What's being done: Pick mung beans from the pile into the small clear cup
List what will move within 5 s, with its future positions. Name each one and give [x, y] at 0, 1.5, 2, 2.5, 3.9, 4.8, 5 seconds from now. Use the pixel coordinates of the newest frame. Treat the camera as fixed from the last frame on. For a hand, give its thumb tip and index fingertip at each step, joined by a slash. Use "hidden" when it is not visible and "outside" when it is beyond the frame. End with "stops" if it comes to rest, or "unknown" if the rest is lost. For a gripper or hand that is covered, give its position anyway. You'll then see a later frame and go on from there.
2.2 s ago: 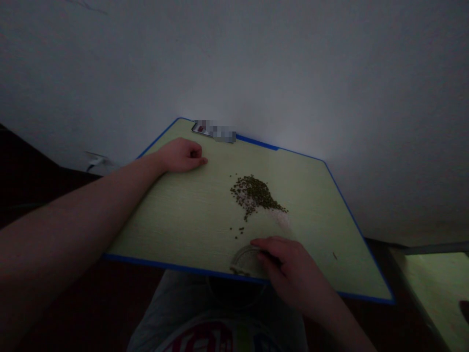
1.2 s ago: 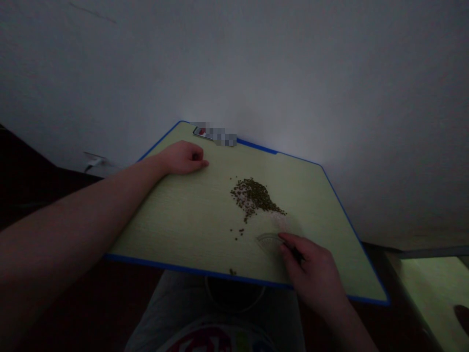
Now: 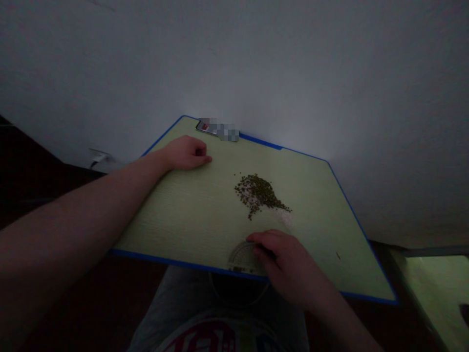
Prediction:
clear plastic protractor: [245, 257] [228, 254] [235, 259] [245, 264] [268, 217] [269, 214] [269, 211]
right hand: [258, 249]/[244, 242] [238, 239]/[224, 235] [246, 249]/[233, 247] [256, 256]/[243, 254] [274, 226]/[266, 217] [275, 222]/[267, 213] [274, 219]/[265, 210]

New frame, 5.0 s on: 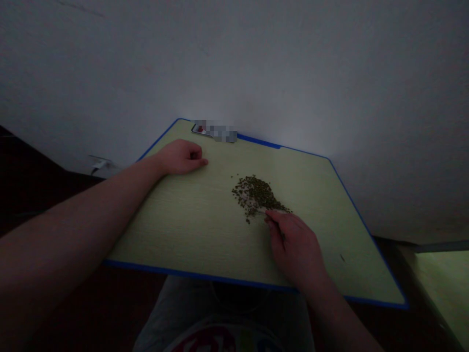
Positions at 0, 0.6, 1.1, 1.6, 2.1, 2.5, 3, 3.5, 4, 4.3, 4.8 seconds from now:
clear plastic protractor: [267, 214] [265, 218] [260, 223] [242, 231] [247, 252] [256, 266] [264, 269] [269, 272] [279, 270] [304, 252] [303, 208]
small bunch of green mung beans: [248, 220] [247, 224] [245, 229] [243, 242] [249, 266] [256, 282] hidden hidden hidden hidden hidden
right hand: [272, 223]/[263, 214] [273, 224]/[263, 217] [272, 226]/[262, 219] [251, 223]/[238, 219] [257, 243]/[244, 236] [266, 256]/[249, 249] [274, 261]/[258, 253] [281, 265]/[263, 255] [291, 264]/[274, 257] [319, 257]/[306, 250] [309, 213]/[299, 206]

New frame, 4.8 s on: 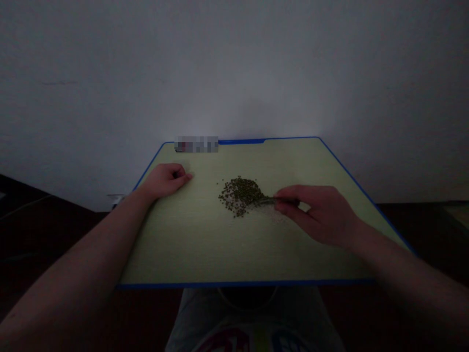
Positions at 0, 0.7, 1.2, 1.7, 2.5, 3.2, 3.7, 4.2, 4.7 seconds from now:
clear plastic protractor: [273, 201] [232, 249] [226, 233] [249, 229] [246, 228] [263, 219] [260, 221] [260, 221] [250, 233]
right hand: [279, 205]/[270, 201] [239, 280]/[226, 263] [225, 256]/[217, 238] [256, 250]/[241, 235] [251, 247]/[238, 236] [270, 222]/[257, 222] [267, 226]/[254, 225] [270, 223]/[258, 228] [259, 246]/[246, 242]

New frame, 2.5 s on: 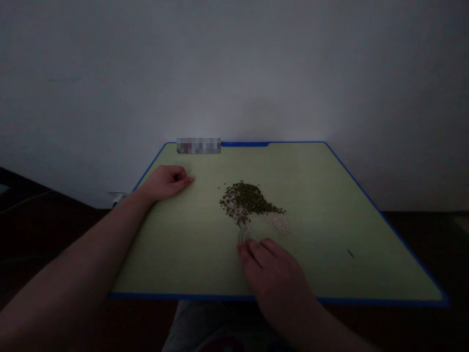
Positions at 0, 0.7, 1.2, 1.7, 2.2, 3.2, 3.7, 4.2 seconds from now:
clear plastic protractor: [248, 239] [266, 231] [263, 232] [263, 232] [251, 244] [256, 238] [252, 235] [250, 240]
right hand: [252, 260]/[238, 247] [274, 234]/[259, 233] [270, 239]/[256, 235] [274, 236]/[260, 239] [260, 260]/[247, 254] [266, 250]/[251, 247] [263, 243]/[248, 242] [264, 249]/[247, 250]

